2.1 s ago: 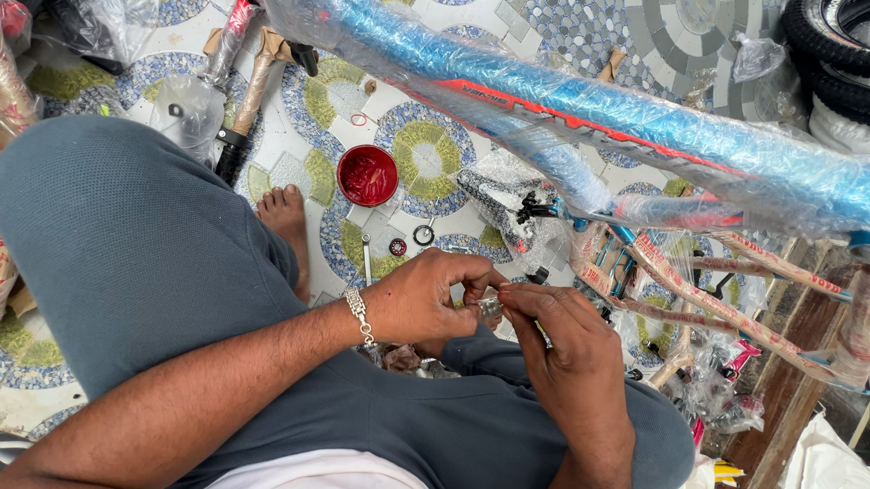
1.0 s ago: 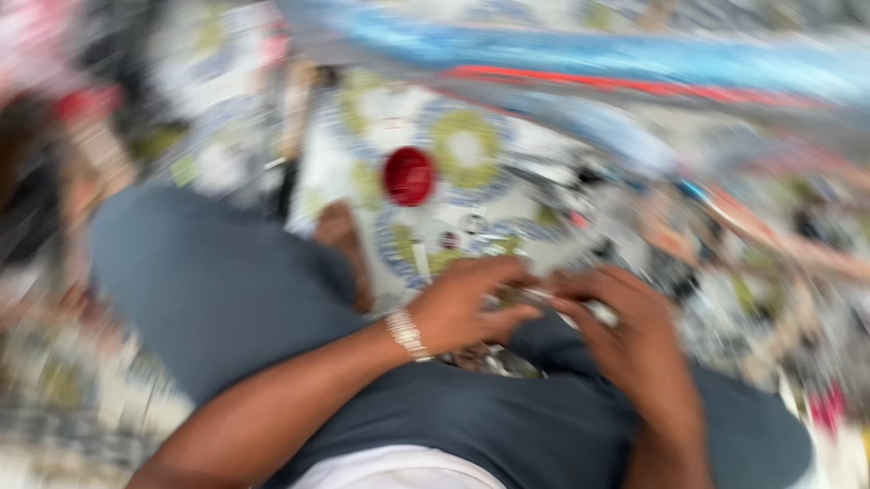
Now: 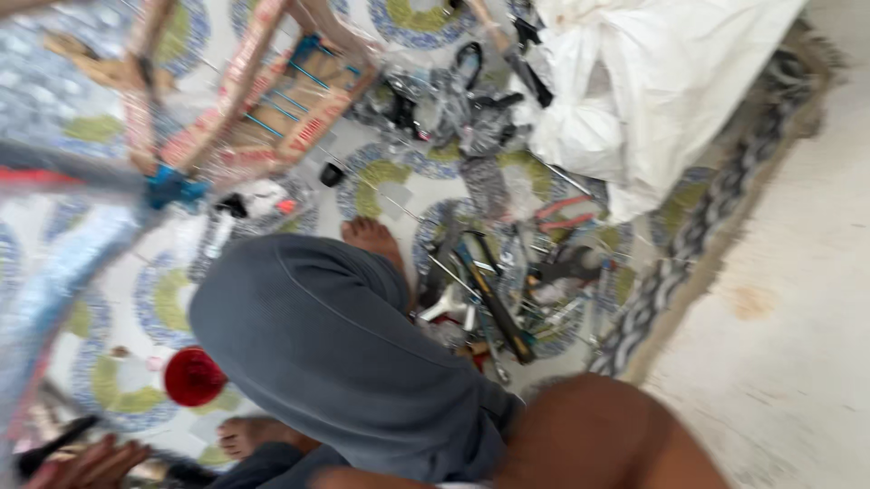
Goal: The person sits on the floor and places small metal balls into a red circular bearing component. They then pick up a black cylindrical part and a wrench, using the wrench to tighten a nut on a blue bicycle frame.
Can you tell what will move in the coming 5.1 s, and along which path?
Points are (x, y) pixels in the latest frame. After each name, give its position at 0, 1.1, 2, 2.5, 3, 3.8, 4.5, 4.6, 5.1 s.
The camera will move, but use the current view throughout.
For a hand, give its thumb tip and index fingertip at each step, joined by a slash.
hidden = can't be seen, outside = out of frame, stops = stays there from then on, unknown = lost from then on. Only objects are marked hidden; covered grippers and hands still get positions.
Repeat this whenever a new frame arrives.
pinkish-brown cloth rag: (393, 376) (393, 376) (393, 376) (393, 376) hidden hidden (391, 382) (371, 375) (321, 421)
left hand: (135, 463)/(121, 455) (300, 290)/(293, 287) (329, 265)/(318, 260) (312, 274)/(301, 267) (207, 311)/(195, 291) (235, 433)/(222, 406) (383, 384)/(380, 381) (373, 397)/(369, 390) (324, 427)/(307, 396)
right hand: outside/(239, 474) (430, 291)/(432, 285) (587, 268)/(594, 269) (573, 278)/(589, 282) (629, 269)/(682, 274) (359, 294)/(361, 282) (250, 377)/(266, 343) (247, 380)/(266, 345) (318, 395)/(322, 408)

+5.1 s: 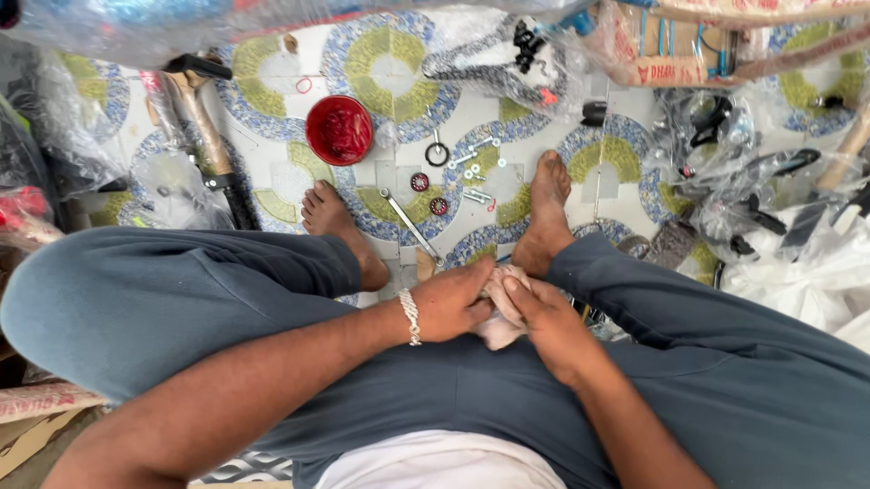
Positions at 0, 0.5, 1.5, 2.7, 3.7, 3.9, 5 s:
pinkish-brown cloth rag: (504, 304) (479, 287) hidden hidden hidden hidden hidden
clear plastic bag of black spindles: hidden hidden hidden hidden (673, 255) (684, 251) (667, 132)
left hand: (492, 308)/(494, 269) (470, 265)/(494, 275) (432, 283)/(435, 278) (548, 161)/(551, 162) (529, 149)/(523, 145) (657, 117)/(663, 97) (559, 133)/(564, 123)
right hand: (509, 280)/(488, 287) (491, 266)/(492, 270) outside (723, 213)/(714, 213) (662, 258)/(655, 259) (666, 267)/(667, 259) (638, 137)/(672, 129)

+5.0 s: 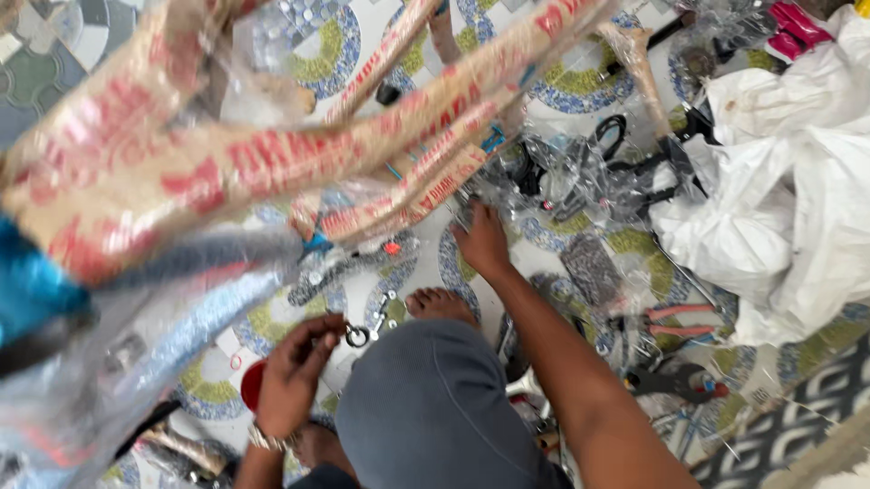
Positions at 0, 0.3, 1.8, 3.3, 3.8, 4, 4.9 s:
clear plastic bag of black spindles: (469, 206) (451, 195) outside outside outside outside (294, 474)
left hand: (332, 338)/(338, 320) (312, 331)/(317, 316) outside outside/(174, 480) (147, 480)/(167, 466) (150, 457)/(167, 444) outside/(287, 459)
right hand: (452, 227)/(471, 201) (445, 214)/(466, 196) outside outside/(224, 461) (245, 483)/(249, 464) outside (292, 480)/(319, 479)

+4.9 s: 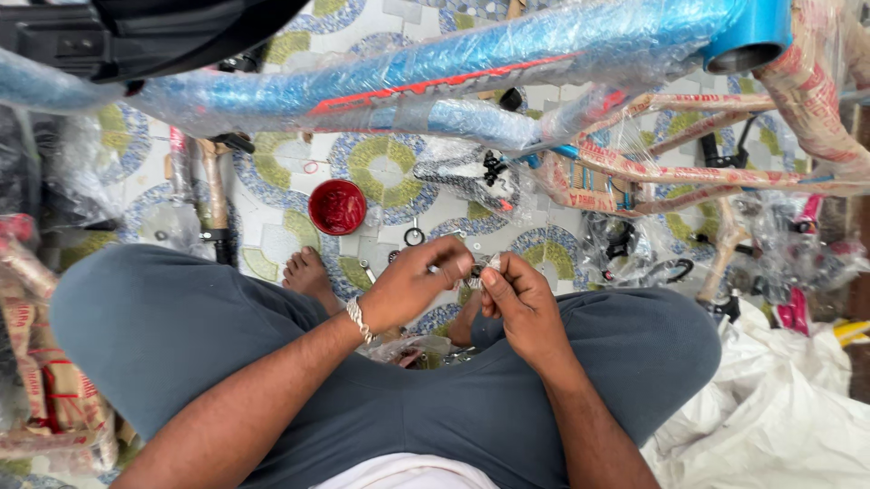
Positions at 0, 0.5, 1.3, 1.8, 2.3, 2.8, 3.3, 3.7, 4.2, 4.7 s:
clear plastic bag of black spindles: (478, 270) (477, 283) (511, 301) (562, 305) (559, 283) (542, 269) (583, 298) (575, 298) (565, 299) (555, 299)
black cylindrical spindle: hidden hidden hidden hidden hidden (511, 224) (510, 221) (494, 231) (533, 221) (515, 244)
left hand: (466, 267)/(461, 259) (471, 295)/(459, 284) (517, 237)/(513, 237) (545, 293)/(555, 297) (559, 247)/(574, 256) (497, 183)/(516, 185) (466, 171)/(506, 166) (467, 190)/(518, 171) (466, 195)/(522, 180) (468, 288)/(473, 281)
right hand: (488, 272)/(486, 289) (475, 293)/(481, 307) (515, 330)/(502, 335) (610, 310)/(596, 301) (583, 300)/(582, 305) (560, 304)/(571, 301) (578, 311)/(592, 310) (534, 266)/(517, 263) (564, 241)/(569, 223) (452, 446)/(454, 391)

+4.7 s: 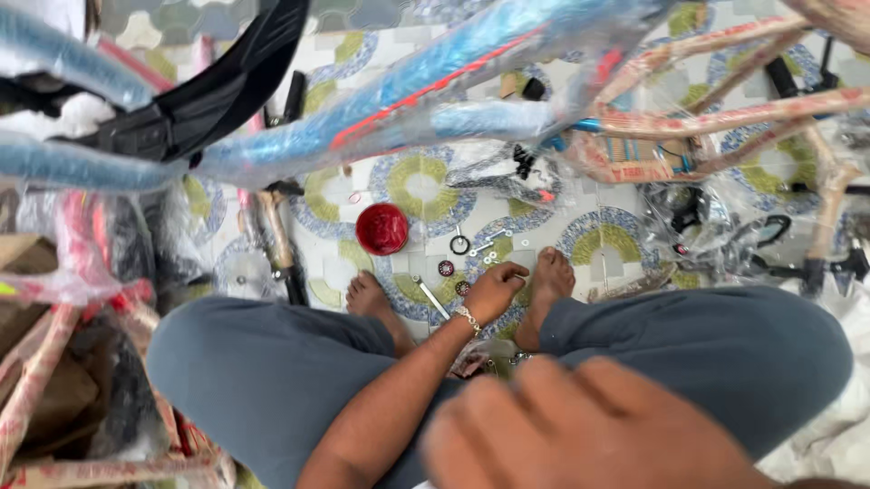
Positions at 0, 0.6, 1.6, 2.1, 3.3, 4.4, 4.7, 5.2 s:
black cylindrical spindle: (551, 230) (539, 251) (482, 276) (466, 283) stops
black bearing cup with red grease: (446, 268) (446, 268) (446, 268) (434, 252) (779, 376) (558, 392) (575, 398) (608, 408)
flat silver ring wrench: hidden hidden hidden hidden (603, 374) (603, 374) (607, 363) (625, 381)
left hand: (516, 281)/(521, 272) (461, 243)/(460, 234) (386, 241)/(389, 198) (391, 242)/(394, 201) (384, 304)/(385, 271) (373, 295)/(379, 276) (379, 294)/(385, 279) (455, 199)/(453, 174)
right hand: (471, 464)/(469, 404) (514, 235)/(537, 228) (468, 284)/(463, 258) (436, 270)/(440, 251) (745, 378)/(773, 371) (532, 384)/(534, 378) (572, 394)/(566, 385) (617, 415)/(602, 397)

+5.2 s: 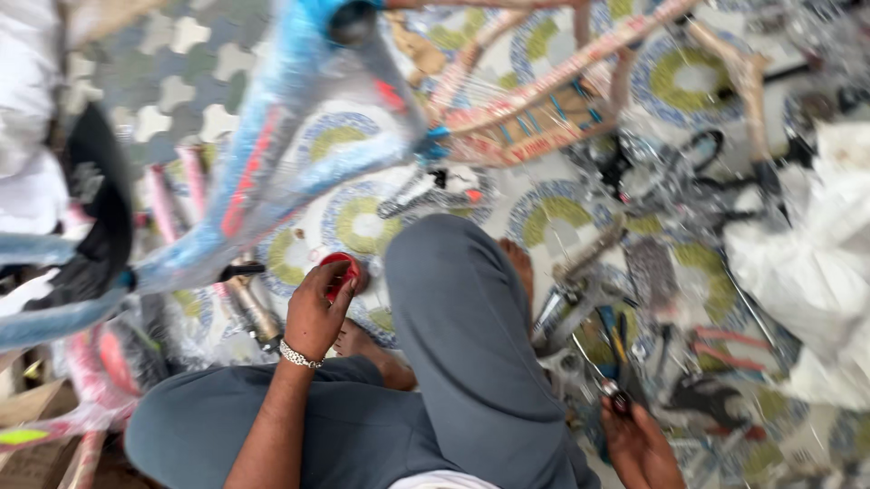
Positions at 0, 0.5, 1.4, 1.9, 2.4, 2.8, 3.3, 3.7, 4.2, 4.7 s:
black bearing cup with red grease: (618, 402) (580, 342) outside outside (315, 9) (222, 144) (144, 109) (125, 103) (129, 106) (121, 110)
flat silver ring wrench: (593, 369) (571, 276) (254, 82) (252, 75) (259, 75) (262, 78) (243, 79) (227, 79) (222, 82) (218, 81)
left hand: (352, 283)/(345, 265) (367, 287)/(353, 250) (313, 125)/(291, 92) (312, 121)/(286, 94) (299, 111)/(282, 100) (299, 111)/(284, 105) (295, 115)/(277, 104) (298, 126)/(277, 109) (294, 127)/(277, 108) (291, 125)/(277, 109)
right hand: (640, 404)/(621, 392) (625, 315)/(624, 279) outside outside (452, 55)/outside (390, 150)/(414, 95) (333, 129)/(356, 78) (324, 124)/(334, 82) (322, 119)/(329, 83) (314, 117)/(322, 85)

